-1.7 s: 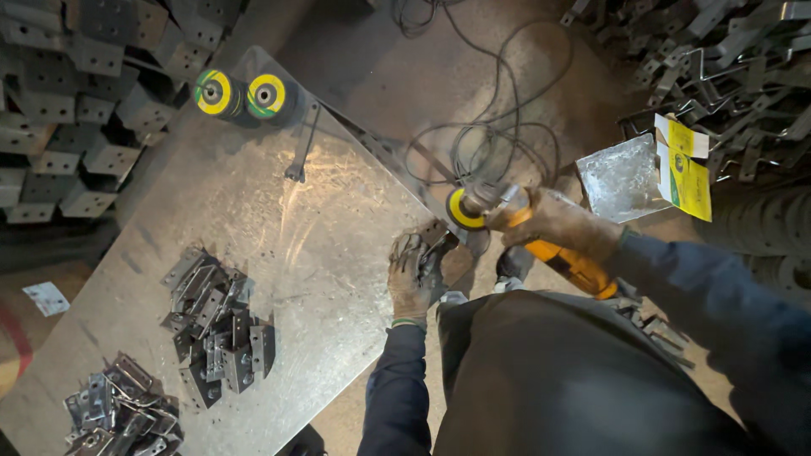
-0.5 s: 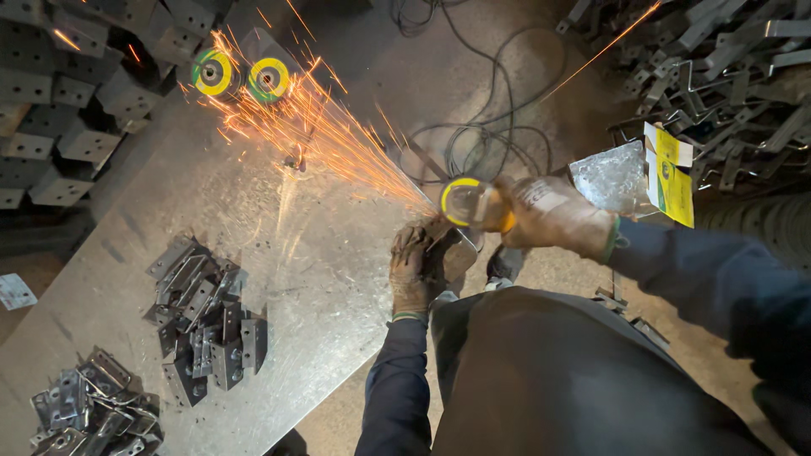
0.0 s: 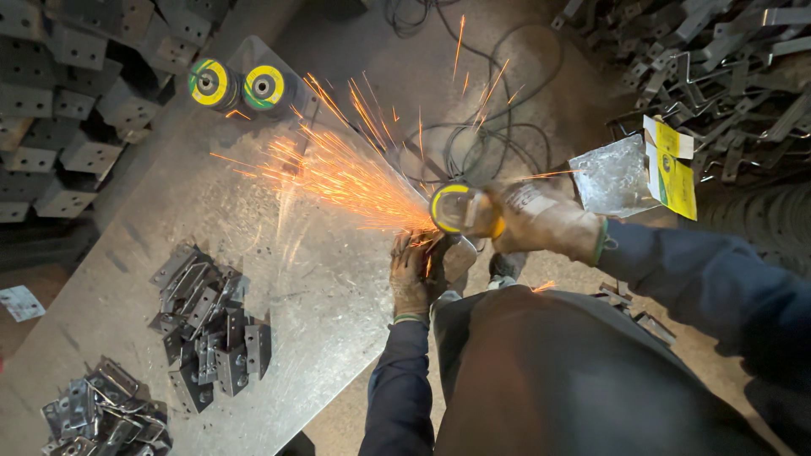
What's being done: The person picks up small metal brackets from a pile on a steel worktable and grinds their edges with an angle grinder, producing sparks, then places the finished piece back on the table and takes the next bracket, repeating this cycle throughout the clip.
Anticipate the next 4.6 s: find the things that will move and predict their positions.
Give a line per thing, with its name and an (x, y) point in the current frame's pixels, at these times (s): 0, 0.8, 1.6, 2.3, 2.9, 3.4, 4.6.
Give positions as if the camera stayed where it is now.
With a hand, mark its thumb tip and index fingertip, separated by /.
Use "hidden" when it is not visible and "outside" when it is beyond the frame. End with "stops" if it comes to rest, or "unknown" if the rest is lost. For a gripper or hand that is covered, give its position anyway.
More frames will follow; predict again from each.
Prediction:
orange angle grinder with yellow disc: (509, 220) (522, 227) (522, 242) (516, 245) (535, 267) (517, 283) (503, 283)
small metal bracket with holes: (433, 244) (436, 245) (439, 246) (434, 244) (437, 268) (431, 282) (433, 281)
left hand: (434, 256)/(426, 237) (434, 258)/(421, 234) (431, 257)/(421, 243) (425, 256)/(416, 240) (422, 284)/(409, 267) (404, 281)/(397, 274) (409, 281)/(401, 274)
right hand: (499, 241)/(491, 198) (496, 243)/(482, 223) (501, 250)/(488, 248) (488, 246)/(475, 234) (517, 262)/(505, 256) (497, 281)/(491, 268) (479, 285)/(468, 288)

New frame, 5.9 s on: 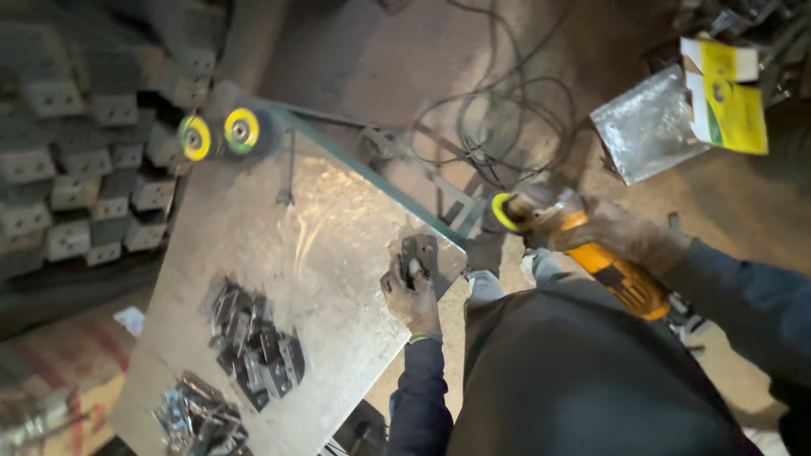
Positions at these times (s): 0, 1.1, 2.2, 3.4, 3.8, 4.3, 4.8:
orange angle grinder with yellow disc: (578, 241) (495, 193) (611, 218) (603, 212) (599, 217) (604, 239) (567, 240)
small metal bracket with holes: (417, 257) (388, 281) (388, 281) (373, 305) (390, 278) (439, 258) (448, 250)
left hand: (414, 260)/(394, 251) (550, 249)/(546, 225) (549, 243)/(523, 195) (436, 262)/(436, 243) (456, 250)/(447, 231) (476, 241)/(468, 217) (478, 242)/(469, 216)
right hand: (548, 245)/(533, 223) (477, 228)/(473, 161) (584, 225)/(594, 157) (574, 226)/(574, 166) (570, 231)/(570, 173) (565, 255)/(572, 198) (540, 257)/(543, 201)

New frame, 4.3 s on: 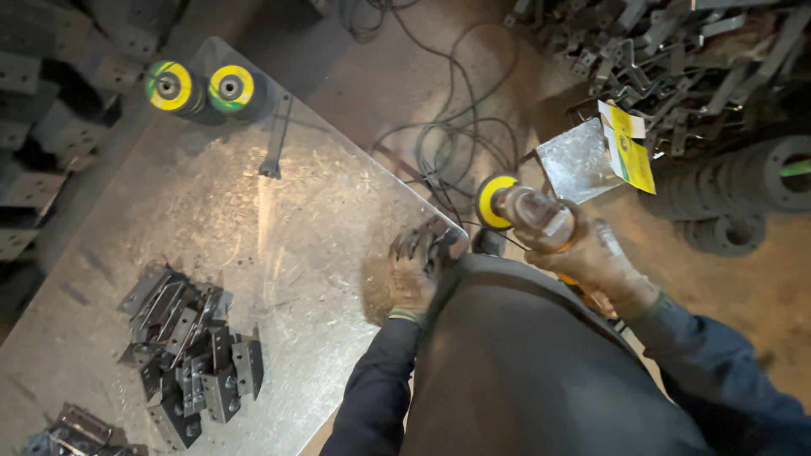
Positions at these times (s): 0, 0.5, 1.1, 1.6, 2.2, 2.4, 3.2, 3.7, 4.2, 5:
orange angle grinder with yellow disc: (558, 244) (525, 248) (523, 249) (519, 244) (523, 245) (514, 238) (517, 239) (514, 245) (509, 232) (522, 243)
small metal bracket with holes: (438, 243) (445, 237) (446, 234) (446, 238) (453, 233) stops
right hand: (527, 258)/(529, 211) (502, 263)/(503, 215) (495, 256)/(489, 225) (493, 257)/(480, 221) (503, 249)/(487, 236) (495, 259)/(488, 215) (492, 247)/(479, 222) (491, 243)/(481, 231) (490, 256)/(490, 196) (495, 241)/(484, 216)

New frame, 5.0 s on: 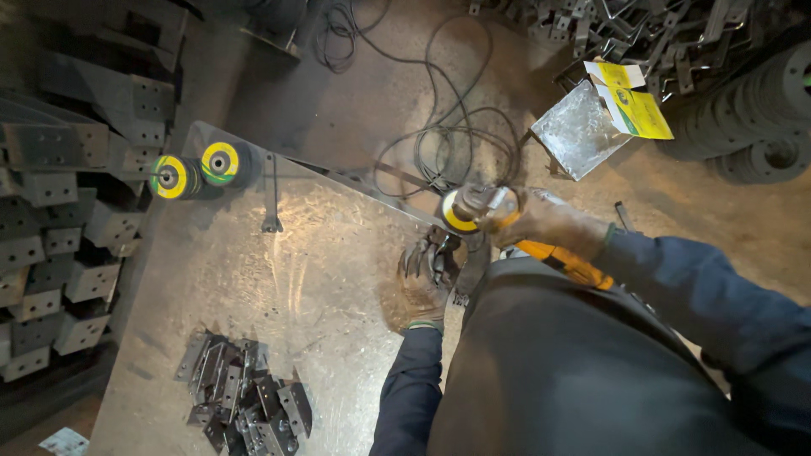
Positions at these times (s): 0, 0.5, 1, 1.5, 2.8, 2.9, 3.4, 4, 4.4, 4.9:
orange angle grinder with yellow disc: (521, 234) (516, 238) (526, 228) (544, 224) (504, 215) (505, 215) (506, 208) (517, 210) (510, 220) (519, 218)
small metal bracket with holes: (437, 248) (431, 250) (410, 256) (425, 266) (441, 258) (442, 257) (444, 253) (447, 250) (444, 260) (445, 253)
left hand: (439, 258)/(431, 243) (446, 263)/(430, 245) (424, 268)/(399, 254) (419, 278)/(407, 250) (443, 270)/(428, 244) (438, 266)/(428, 246) (440, 262)/(428, 240) (433, 264)/(427, 240) (441, 270)/(431, 246) (439, 262)/(428, 240)
right hand: (492, 239)/(478, 217) (491, 240)/(483, 239) (506, 228)/(492, 220) (524, 232)/(514, 210) (488, 251)/(479, 191) (492, 249)/(481, 190) (497, 240)/(486, 181) (494, 233)/(484, 193) (495, 248)/(482, 184) (491, 241)/(471, 209)

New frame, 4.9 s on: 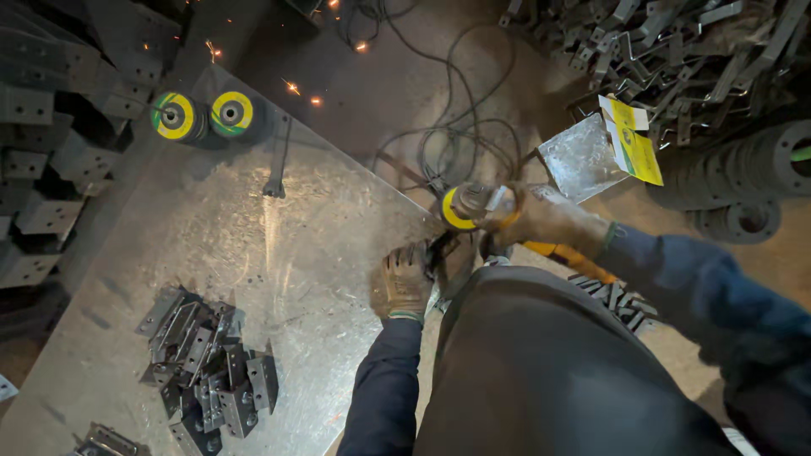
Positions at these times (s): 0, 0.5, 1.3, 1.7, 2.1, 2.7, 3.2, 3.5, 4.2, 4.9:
orange angle grinder with yellow disc: (522, 228) (512, 233) (513, 233) (520, 232) (511, 228) (514, 225) (518, 212) (504, 220) (510, 230) (516, 236)
left hand: (431, 259)/(424, 235) (422, 269)/(416, 246) (421, 270)/(415, 250) (426, 262)/(418, 242) (426, 261)/(421, 238) (426, 262)/(422, 236) (429, 260)/(425, 234) (431, 264)/(423, 236) (431, 269)/(418, 241) (428, 274)/(420, 245)
right hand: (492, 245)/(477, 211) (484, 247)/(467, 212) (486, 244)/(470, 213) (494, 238)/(481, 216) (479, 247)/(483, 196) (488, 244)/(482, 198) (500, 241)/(497, 193) (494, 250)/(489, 193) (485, 247)/(486, 206) (486, 246)/(474, 223)

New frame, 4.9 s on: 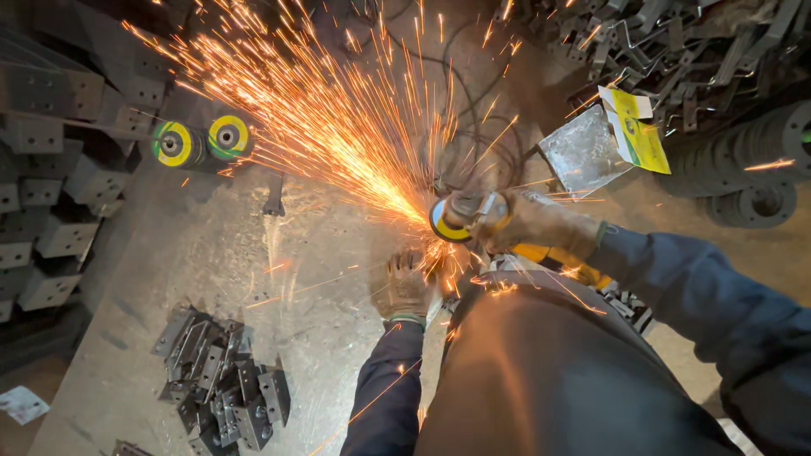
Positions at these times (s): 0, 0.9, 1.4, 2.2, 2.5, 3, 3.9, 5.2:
orange angle grinder with yellow disc: (514, 236) (513, 243) (511, 246) (507, 244) (510, 244) (509, 244) (511, 245) (499, 225)
left hand: (433, 275)/(423, 247) (429, 262)/(416, 245) (427, 269)/(421, 253) (426, 266)/(420, 249) (419, 262)/(411, 249) (430, 269)/(421, 248) (422, 271)/(415, 251) (427, 264)/(419, 243)
right hand: (485, 247)/(473, 224) (493, 240)/(479, 229) (488, 249)/(482, 241) (486, 242)/(472, 237) (490, 242)/(476, 243) (489, 240)/(479, 239) (490, 239)/(478, 244) (481, 245)/(479, 201)

